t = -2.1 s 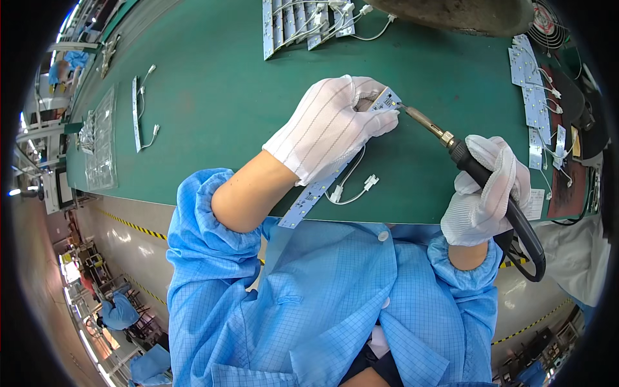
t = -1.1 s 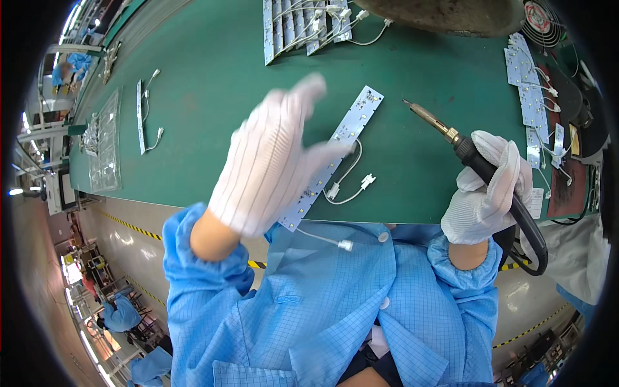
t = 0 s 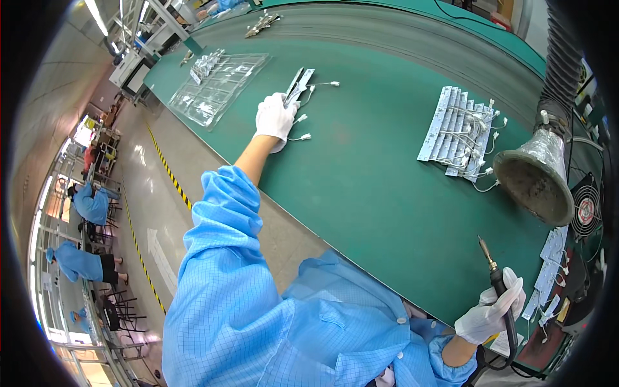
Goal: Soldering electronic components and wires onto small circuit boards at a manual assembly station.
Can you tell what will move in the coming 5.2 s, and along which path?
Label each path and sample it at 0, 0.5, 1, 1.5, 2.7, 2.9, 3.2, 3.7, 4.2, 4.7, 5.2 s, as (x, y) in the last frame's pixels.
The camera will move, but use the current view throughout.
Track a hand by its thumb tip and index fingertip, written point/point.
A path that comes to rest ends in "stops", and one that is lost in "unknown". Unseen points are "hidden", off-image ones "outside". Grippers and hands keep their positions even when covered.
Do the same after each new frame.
soldering iron: (497, 281) (497, 290) (498, 288) (501, 280) (482, 283) (481, 282) (485, 286) (480, 285) (495, 290) (492, 289) (486, 285)
LED circuit strip with white wires: (301, 88) (317, 102) stops
LED circuit strip with white wires: (434, 123) (434, 123) (432, 99) (430, 118) (464, 235) (464, 235) (462, 234) (462, 235) (435, 247) (450, 242) (449, 244)
left hand: (298, 104)/(282, 99) (422, 130)/(403, 106) (409, 106)/(414, 105) (398, 186)/(406, 185) (456, 245)/(446, 246) (457, 246)/(447, 245) (458, 245)/(446, 245) (457, 247)/(445, 246) (425, 253)/(429, 209) (458, 249)/(453, 234) (457, 248)/(452, 235)
right hand: (506, 289)/(517, 275) (505, 292)/(506, 277) (495, 266)/(519, 271) (502, 266)/(510, 251) (478, 285)/(504, 281) (477, 285)/(501, 281) (484, 290)/(504, 284) (489, 290)/(500, 279) (499, 287)/(520, 288) (497, 293)/(516, 283) (483, 287)/(509, 283)

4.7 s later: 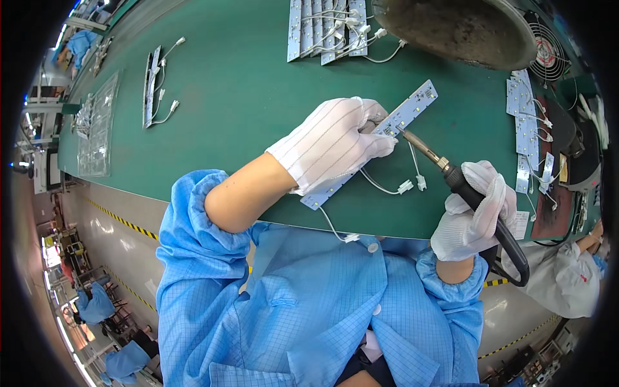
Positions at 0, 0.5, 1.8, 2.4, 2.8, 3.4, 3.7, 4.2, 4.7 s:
LED circuit strip with white wires: (372, 141) (373, 143) (371, 142) (335, 162) (347, 175) stops
left hand: (387, 145)/(375, 129) (387, 144)/(375, 130) (388, 144)/(374, 128) (378, 137)/(335, 117) (406, 149)/(393, 131) (401, 147)/(387, 129) (399, 146)/(380, 134) (402, 148)/(376, 132) (384, 129)/(358, 87)
right hand: (470, 185)/(493, 165) (446, 182)/(482, 169) (452, 186)/(484, 178) (469, 173)/(503, 165) (466, 176)/(501, 167) (465, 176)/(492, 167) (461, 186)/(488, 166) (467, 180)/(494, 177) (473, 170)/(505, 163)

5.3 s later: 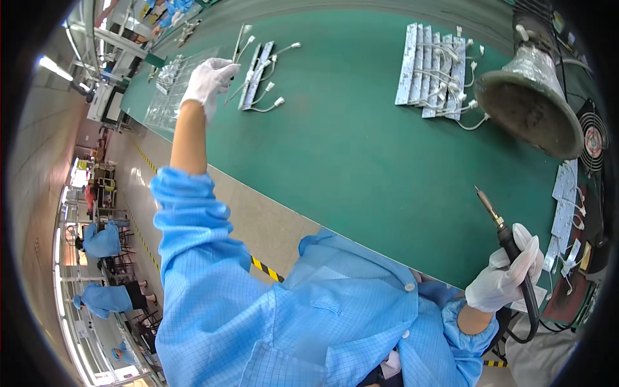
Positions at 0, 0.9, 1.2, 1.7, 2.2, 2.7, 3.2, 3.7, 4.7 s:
soldering iron: (508, 241) (508, 236) (506, 234) (503, 234) (515, 235) (513, 233) (518, 235) (517, 233) (512, 228)
LED circuit strip with white wires: (235, 60) (257, 66) stops
LED circuit strip with white wires: (406, 64) (406, 64) (406, 64) (408, 50) (389, 40) (378, 25) (354, 31) (395, 185) (395, 185)
LED circuit strip with white wires: (417, 64) (417, 64) (417, 64) (417, 64) (417, 64) (417, 64) (417, 64) (395, 54) (414, 59)
left hand: (240, 70)/(237, 67) (403, 76)/(414, 83) (402, 60)/(388, 82) (403, 75)/(388, 63) (376, 61)/(374, 53) (368, 49)/(374, 43) (328, 85)/(344, 81) (411, 93)/(389, 82) (400, 99)/(409, 75)
right hand: (512, 243)/(536, 234) (515, 233)/(533, 225) (514, 237)/(533, 227) (516, 235)/(509, 223) (514, 235)/(533, 220) (520, 236)/(538, 227) (521, 236)/(545, 232) (521, 233)/(544, 228) (517, 230)/(538, 222)

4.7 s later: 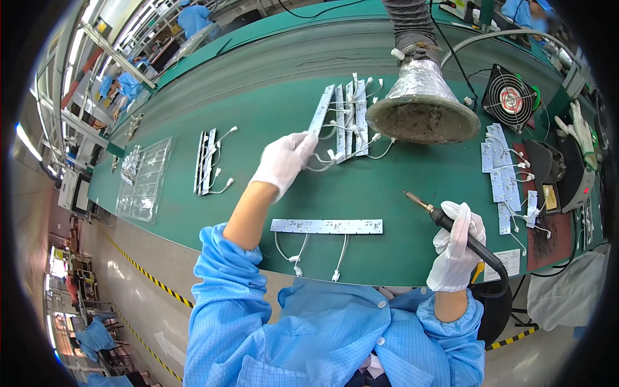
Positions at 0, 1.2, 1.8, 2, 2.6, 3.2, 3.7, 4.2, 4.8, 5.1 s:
soldering iron: (443, 219) (443, 221) (443, 220) (443, 220) (444, 219) (443, 218) (445, 228) (419, 235) stops
LED circuit strip with white wires: (327, 226) (327, 226) (327, 226) (327, 226) (327, 226) (327, 226) (383, 202) (382, 203) (378, 204) (377, 202)
LED circuit strip with white wires: (318, 118) (315, 101) (318, 134) (315, 133) (323, 125) (329, 138) stops
LED circuit strip with white wires: (320, 121) (320, 121) (320, 121) (317, 134) (337, 134) stops
left hand: (316, 156)/(318, 133) (299, 123)/(292, 111) (342, 167)/(314, 142) (345, 183)/(326, 145) (332, 159)/(328, 137) (299, 226)/(304, 194) (376, 225)/(373, 208) (381, 215)/(382, 201) (379, 216)/(378, 201) (381, 222)/(380, 207)
right hand: (453, 218)/(463, 202) (455, 221)/(462, 203) (455, 220)/(462, 200) (453, 222)/(461, 199) (459, 224)/(461, 200) (458, 216)/(459, 195) (455, 226)/(469, 210) (419, 239)/(437, 215) (423, 238)/(432, 226) (420, 239)/(433, 222)

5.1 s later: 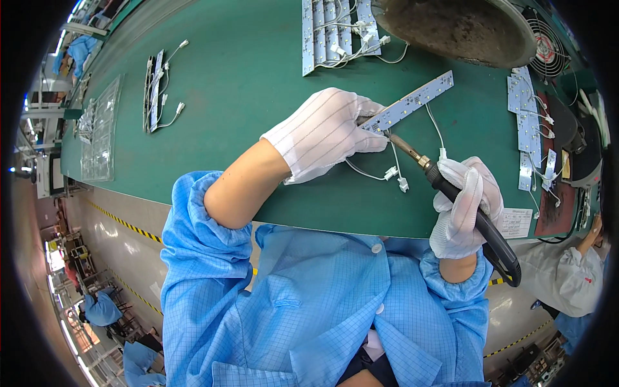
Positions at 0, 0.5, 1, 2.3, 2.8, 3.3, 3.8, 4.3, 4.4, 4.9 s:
soldering iron: (440, 180) (437, 179) (437, 179) (451, 179) (445, 180) (452, 182) (445, 181) (470, 177) (467, 177) (457, 180)
LED circuit strip with white wires: (379, 123) (380, 121) (380, 122) (378, 137) (375, 138) (374, 138) (373, 137) (341, 173) (346, 181) (347, 179)
left hand: (384, 150)/(379, 128) (384, 147)/(375, 123) (384, 147)/(376, 125) (392, 147)/(385, 133) (388, 147)/(380, 129) (390, 142)/(377, 128) (391, 141)/(378, 129) (387, 136)/(360, 109) (397, 143)/(373, 122) (394, 148)/(393, 140)
right hand: (439, 182)/(464, 165) (439, 186)/(460, 163) (437, 188)/(456, 163) (447, 192)/(484, 170) (473, 187)/(471, 171) (451, 185)/(483, 166) (458, 185)/(473, 168) (477, 177)/(508, 167) (475, 178)/(506, 166) (454, 189)/(488, 178)

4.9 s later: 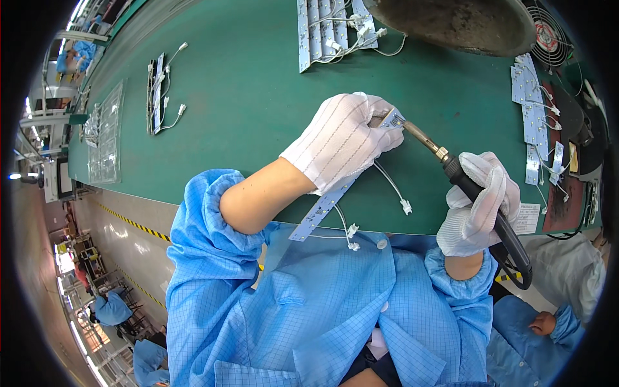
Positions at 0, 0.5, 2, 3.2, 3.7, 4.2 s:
soldering iron: (458, 174) (455, 173) (472, 171) (472, 161) stops
LED circuit strip with white wires: (346, 175) (346, 176) (344, 170) (134, 102) (142, 104) (142, 104)
LED circuit strip with white wires: (304, 34) (304, 34) (304, 34) (304, 34) (304, 34) outside
left hand: (394, 142)/(393, 135) (393, 136)/(382, 131) (387, 127)/(366, 85) (139, 109)/(137, 106) (229, 38)/(228, 35) (321, 30)/(308, 31)
right hand: (455, 184)/(490, 172) (458, 171)/(493, 163) (484, 170)/(509, 163) (478, 159)/(503, 141) (487, 166)/(483, 139) (478, 155)/(498, 142)

